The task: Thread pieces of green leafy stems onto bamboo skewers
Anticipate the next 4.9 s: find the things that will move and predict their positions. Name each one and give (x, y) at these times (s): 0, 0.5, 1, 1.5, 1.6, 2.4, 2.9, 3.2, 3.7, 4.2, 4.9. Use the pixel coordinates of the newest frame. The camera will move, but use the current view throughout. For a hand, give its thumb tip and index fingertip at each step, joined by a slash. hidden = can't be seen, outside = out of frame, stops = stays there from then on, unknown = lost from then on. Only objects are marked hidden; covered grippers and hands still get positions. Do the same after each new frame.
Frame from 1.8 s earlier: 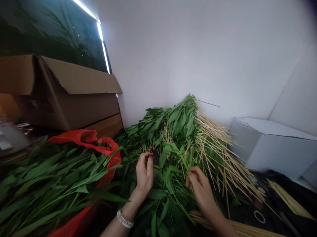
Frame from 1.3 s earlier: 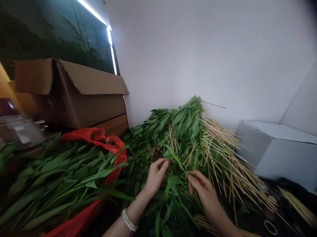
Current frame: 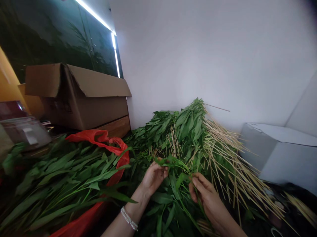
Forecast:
green leafy stem: (179, 166) (184, 175) (183, 178) (182, 180) (182, 179) (175, 189) (179, 201) (175, 200) (176, 195) (177, 193) (178, 192)
left hand: (164, 168)/(161, 163) (179, 175)/(183, 173) (181, 182)/(185, 178) (167, 169)/(169, 170) (160, 160)/(162, 161) unknown
right hand: (192, 177)/(190, 180) (188, 178)/(187, 184) (188, 184)/(185, 186) (191, 184)/(189, 190) (192, 183)/(191, 189) (188, 197)/(184, 196) (184, 210)/(180, 215) (186, 210)/(184, 216) (190, 199)/(186, 201) (187, 197)/(184, 198) (187, 197)/(185, 200)

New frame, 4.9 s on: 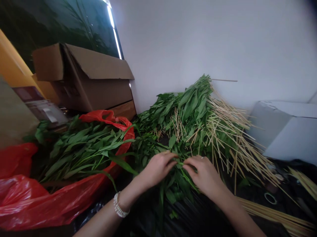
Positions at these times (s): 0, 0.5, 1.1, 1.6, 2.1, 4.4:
green leafy stem: (177, 161) (179, 163) (154, 146) (154, 174) hidden hidden
green leafy stem: hidden hidden hidden (184, 172) (181, 152) (176, 156)
left hand: (176, 161)/(178, 159) (177, 164)/(177, 170) (158, 134)/(156, 139) (157, 182)/(159, 185) unknown
right hand: (185, 165)/(184, 167) (183, 163)/(181, 170) (198, 151)/(195, 150) (183, 170)/(181, 167) (193, 160)/(190, 161) (189, 160)/(185, 158)

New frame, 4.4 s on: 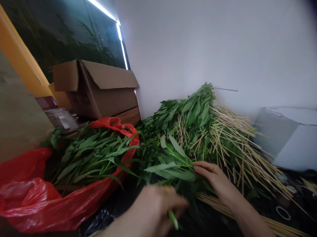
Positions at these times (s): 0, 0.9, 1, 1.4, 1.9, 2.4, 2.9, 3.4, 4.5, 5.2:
green leafy stem: hidden (151, 150) (138, 141) (160, 158) (170, 172) (158, 152) (153, 149) (173, 172) (169, 160) (167, 159)
green leafy stem: (180, 163) (179, 168) (182, 165) (180, 168) (181, 170) (184, 163) (182, 164) (183, 169) (182, 168) (180, 154)
right hand: (193, 167)/(190, 165) (189, 173)/(184, 171) (192, 171)/(187, 170) (189, 170)/(184, 170) (187, 173)/(182, 172) (193, 167)/(189, 168) (191, 168)/(186, 167) (188, 171)/(183, 169) (189, 170)/(185, 171) (191, 167)/(192, 173)

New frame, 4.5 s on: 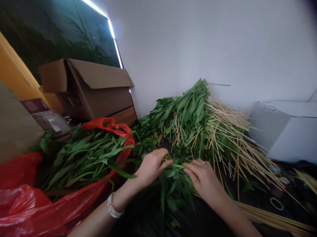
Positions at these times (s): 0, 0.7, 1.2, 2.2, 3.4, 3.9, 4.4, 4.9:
green leafy stem: (164, 159) (163, 158) (157, 155) (167, 170) (171, 174) (172, 177) (157, 174) (156, 169)
green leafy stem: (177, 166) (175, 152) (167, 147) hidden hidden hidden hidden hidden
green leafy stem: hidden hidden (182, 174) (176, 170) (179, 172) (177, 175) (170, 177) hidden
left hand: (172, 161)/(169, 161) (170, 157)/(171, 156) (164, 154)/(165, 154) (170, 171)/(171, 175) (178, 176)/(182, 175) (175, 178)/(172, 181) (168, 152)/(167, 162) (164, 148)/(166, 155)
right hand: (185, 168)/(181, 169) (186, 165)/(188, 170) (190, 176)/(194, 182) (182, 172)/(179, 176) (184, 174)/(179, 174) (182, 177)/(182, 185) (183, 171)/(175, 167) (188, 167)/(186, 151)

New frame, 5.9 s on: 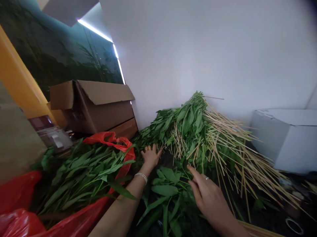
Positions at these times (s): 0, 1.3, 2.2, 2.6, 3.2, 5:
green leafy stem: (182, 174) (180, 167) (179, 166) (180, 169) (181, 170) (183, 170)
left hand: (161, 149)/(155, 145) (158, 158)/(161, 160) (170, 164)/(173, 162) (172, 166)/(174, 161) (170, 165)/(174, 163) outside
right hand: (192, 181)/(187, 167) (195, 176)/(195, 178) (193, 177)/(191, 175) (192, 179)/(191, 181) stops

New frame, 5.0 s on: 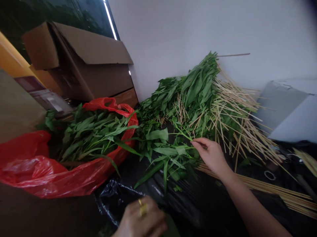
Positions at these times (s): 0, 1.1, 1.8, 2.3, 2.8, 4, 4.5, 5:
black plastic trash bag: (113, 201) (116, 207) (113, 195) (113, 207) (113, 207) hidden hidden hidden
left hand: (157, 217)/(162, 215) (124, 204)/(124, 204) (149, 200)/(150, 202) unknown

